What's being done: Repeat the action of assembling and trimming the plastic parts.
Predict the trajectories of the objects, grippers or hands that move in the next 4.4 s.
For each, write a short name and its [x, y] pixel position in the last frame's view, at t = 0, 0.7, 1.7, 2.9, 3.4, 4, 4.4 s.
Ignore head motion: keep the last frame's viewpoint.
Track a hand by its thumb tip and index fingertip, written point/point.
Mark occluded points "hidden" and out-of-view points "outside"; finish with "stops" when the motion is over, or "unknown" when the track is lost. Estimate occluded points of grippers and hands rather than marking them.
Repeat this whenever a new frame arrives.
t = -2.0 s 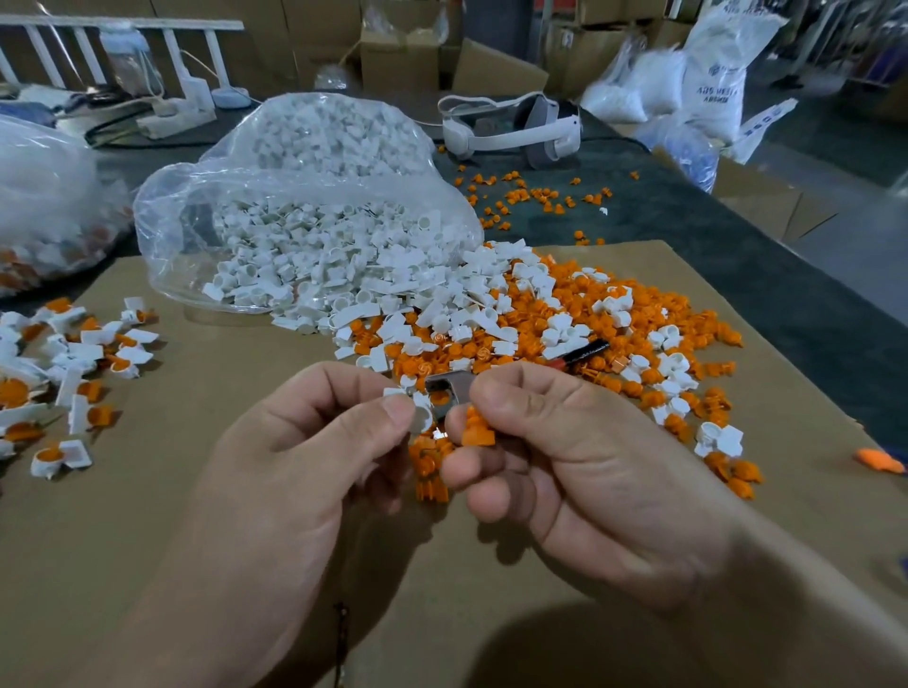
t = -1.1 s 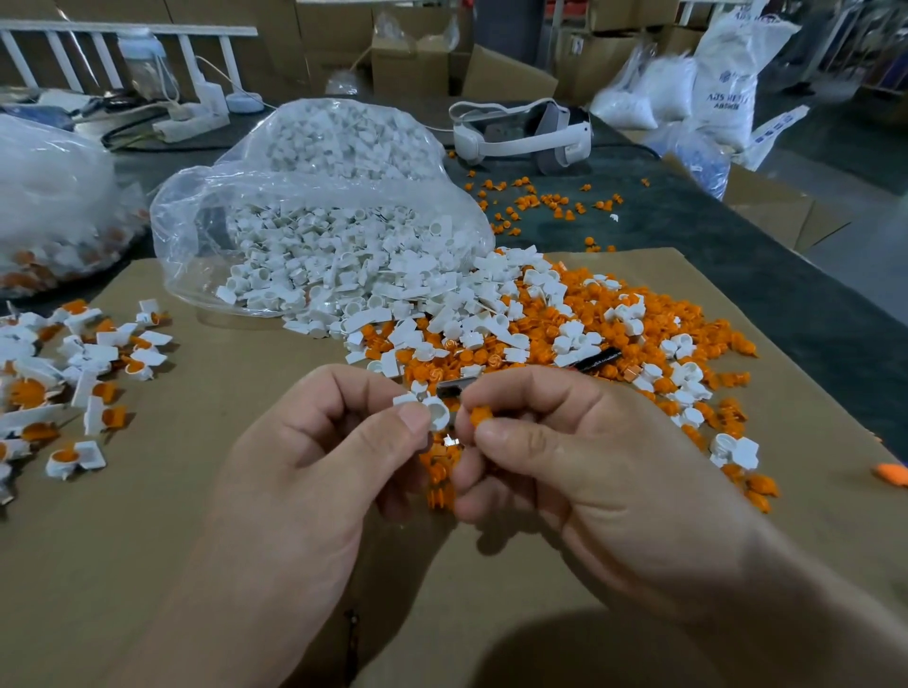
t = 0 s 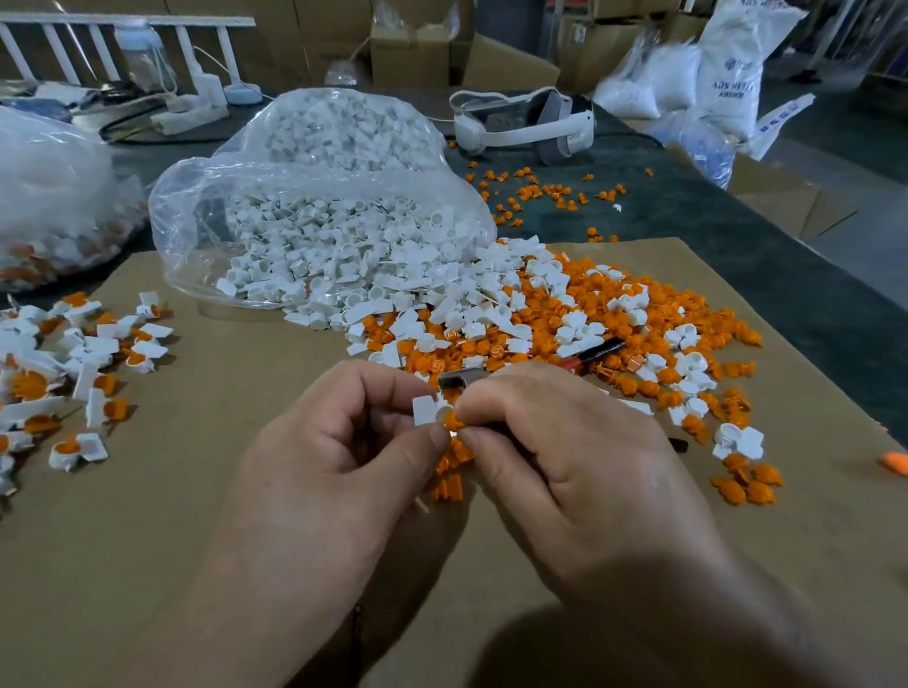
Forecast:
metal pliers with taped red and black handles: [463, 380] [463, 380] [504, 412] [494, 397] [489, 406] [496, 420] [494, 421]
white plastic tabbed ring: [430, 410] [445, 422] [411, 399] [393, 377] [403, 378] [408, 382] [403, 377]
orange plastic insert: [453, 420] hidden [424, 409] [410, 385] [418, 388] [424, 397] [418, 393]
left hand: [447, 442]/[436, 391] [462, 459]/[458, 424] [423, 429]/[421, 401] [449, 440]/[412, 390] [413, 411]/[411, 379] [410, 397]/[414, 391] [406, 392]/[416, 384]
right hand: [463, 423]/[447, 424] [476, 459]/[460, 452] [537, 473]/[525, 355] [531, 434]/[500, 386] [528, 442]/[495, 389] [506, 453]/[545, 457] [497, 452]/[550, 462]

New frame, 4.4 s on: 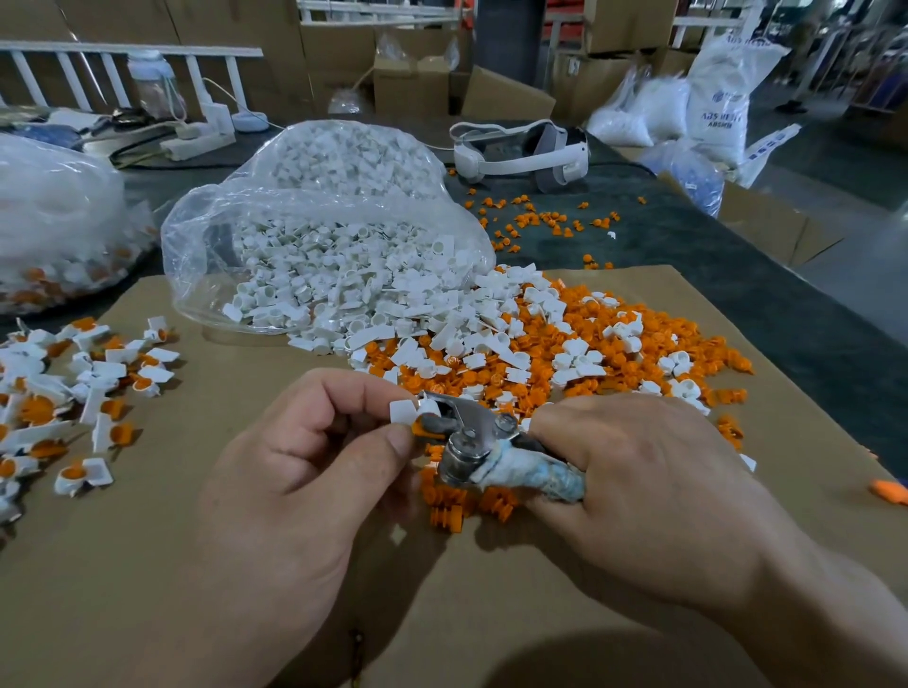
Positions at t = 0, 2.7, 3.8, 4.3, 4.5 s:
metal pliers with taped red and black handles: [494, 450] [495, 425] stops
white plastic tabbed ring: [409, 411] hidden [144, 424] stops
orange plastic insert: [423, 427] hidden [163, 424] stops
white plastic tabbed ring: hidden [392, 432] [410, 445] [382, 448] [378, 421]
left hand: [411, 424]/[419, 416] [311, 386]/[310, 389] [423, 441]/[419, 431] [377, 435]/[383, 461] [369, 420]/[383, 431]
right hand: [497, 481]/[548, 489] [417, 531]/[399, 458] [427, 508]/[415, 474] [442, 492]/[426, 452] [481, 446]/[448, 423]

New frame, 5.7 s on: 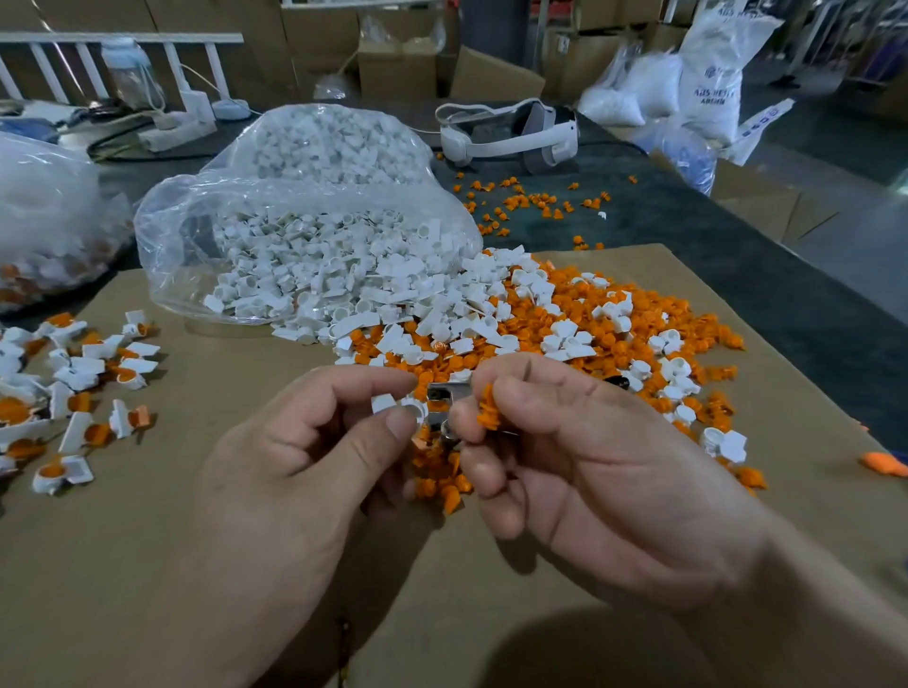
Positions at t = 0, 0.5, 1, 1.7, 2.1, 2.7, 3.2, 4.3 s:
metal pliers with taped red and black handles: [448, 399] [448, 399] [448, 399] [448, 399] [448, 399] [448, 399] [483, 386] [447, 402]
white plastic tabbed ring: [400, 407] [407, 412] [410, 415] [418, 425] [416, 431] [380, 408] [371, 398] [345, 378]
orange plastic insert: [488, 410] [497, 401] [468, 401] [440, 434] [436, 440] [406, 415] [391, 405] [374, 386]
left hand: [449, 450]/[420, 386] [409, 438]/[422, 382] [416, 445]/[420, 390] [424, 453]/[439, 406] [443, 455]/[451, 438] [408, 440]/[413, 398] [407, 424]/[390, 390] [378, 410]/[372, 368]
right hand: [484, 392]/[462, 391] [490, 375]/[484, 401] [481, 398]/[465, 407] [449, 436]/[435, 438] [444, 441]/[430, 439] [532, 468]/[505, 371] [532, 412]/[522, 404] [503, 443]/[468, 387]

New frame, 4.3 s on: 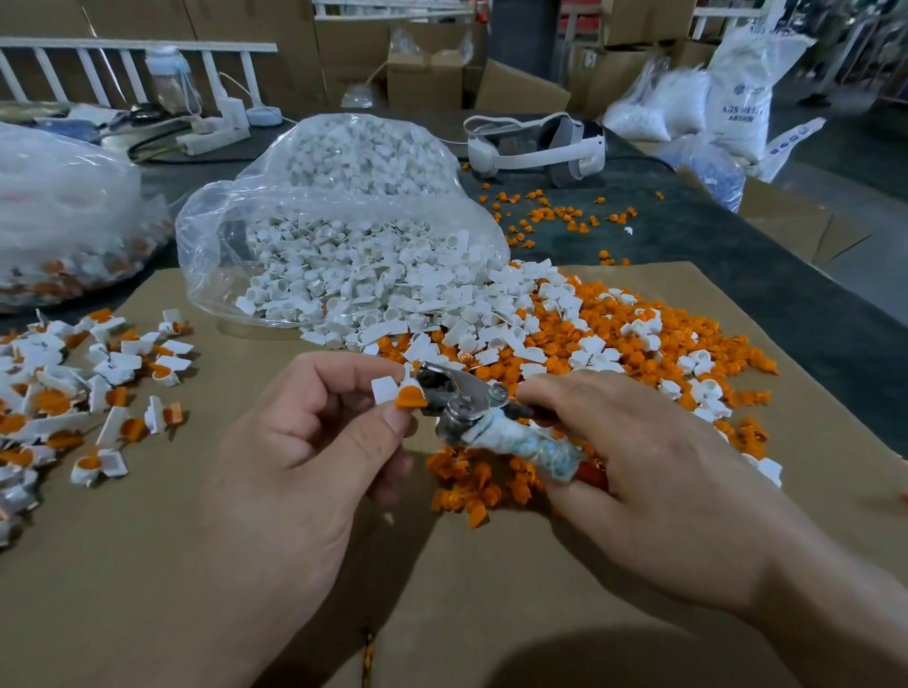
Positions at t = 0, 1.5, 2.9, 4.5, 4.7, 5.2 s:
metal pliers with taped red and black handles: [490, 418] [491, 439] [488, 403] stops
white plastic tabbed ring: [390, 390] [402, 397] [466, 469] hidden [153, 412] [153, 412]
orange plastic insert: [410, 397] [418, 411] [480, 472] hidden [154, 426] [154, 426]
left hand: [413, 421]/[408, 379] [401, 416]/[399, 382] [505, 526]/[466, 448] [253, 337]/[266, 329] [409, 411]/[419, 331] [416, 477]/[429, 459]
right hand: [538, 461]/[499, 401] [523, 466]/[561, 488] [484, 490]/[485, 481] [399, 540]/[391, 445] [423, 512]/[416, 473] [462, 484]/[454, 466]

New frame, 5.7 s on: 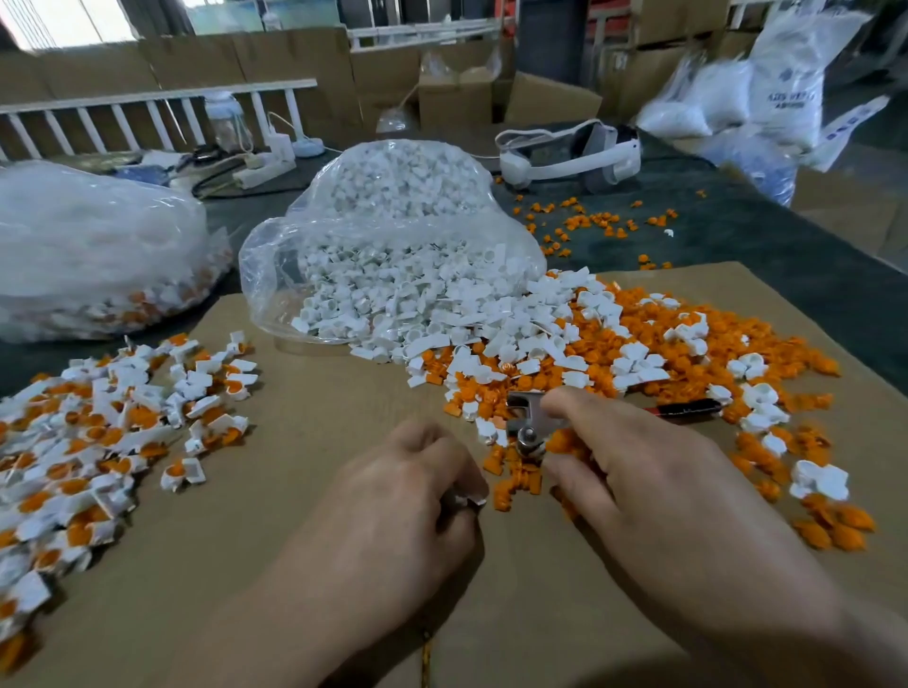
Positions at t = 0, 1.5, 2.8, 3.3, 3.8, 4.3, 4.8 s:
white plastic tabbed ring: [471, 501] [485, 434] [483, 426] [495, 435] [490, 435] [505, 449] [491, 446]
orange plastic insert: [562, 443] hidden [561, 422] [546, 443] [522, 447] [516, 453] [511, 459]
left hand: [473, 505]/[490, 495] [490, 453]/[481, 447] [495, 440]/[486, 437] [493, 459]/[487, 433] [498, 461]/[490, 426] [524, 475]/[517, 440] [506, 481]/[506, 444]
right hand: [543, 460]/[515, 402] [531, 437]/[517, 435] [556, 425]/[536, 407] [549, 442]/[530, 428] [541, 453]/[519, 447] [526, 485]/[518, 474] [530, 471]/[505, 446]

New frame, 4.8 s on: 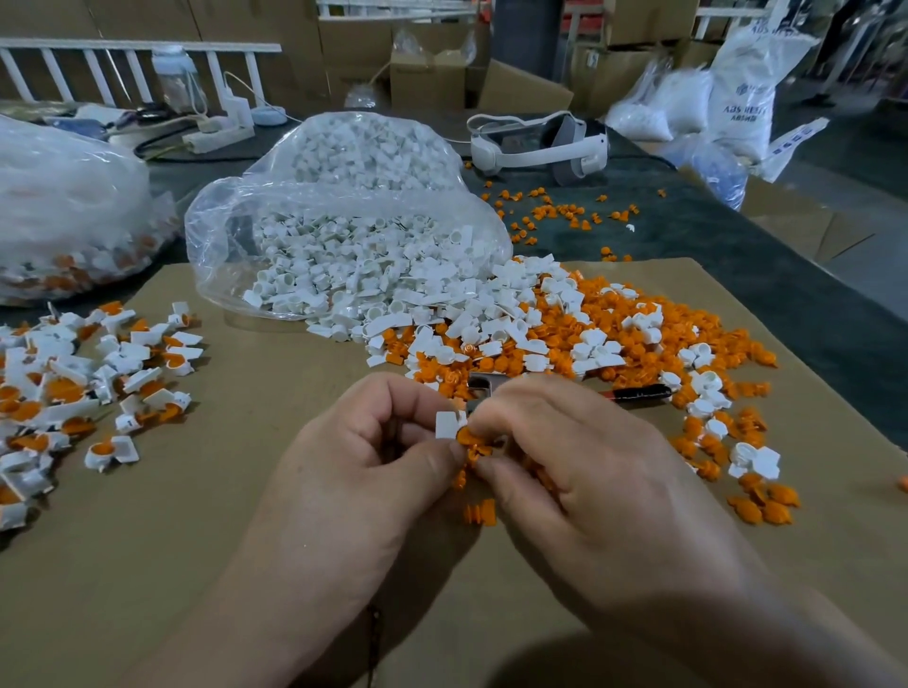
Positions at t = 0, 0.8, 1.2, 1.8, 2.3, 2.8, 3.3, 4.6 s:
metal pliers with taped red and black handles: [491, 384] [530, 408] [537, 396] [506, 415] [505, 424] [509, 432] [512, 434] [508, 386]
white plastic tabbed ring: [448, 424] [419, 409] [417, 403] [408, 386] [418, 396] [426, 399] [421, 394] [472, 437]
orange plastic insert: [468, 437] [435, 416] [432, 411] [428, 395] [433, 408] [441, 414] [437, 410] hidden
left hand: [462, 459]/[464, 422] [442, 433]/[431, 408] [453, 445]/[425, 402] [444, 431]/[425, 396] [430, 428]/[425, 397] [433, 438]/[435, 407] [424, 431]/[427, 401] [505, 482]/[485, 434]
right hand: [487, 448]/[463, 425] [543, 451]/[539, 365] [560, 430]/[542, 377] [542, 458]/[506, 411] [535, 468]/[497, 410] [529, 457]/[523, 454] [521, 465]/[557, 480] [495, 456]/[479, 446]

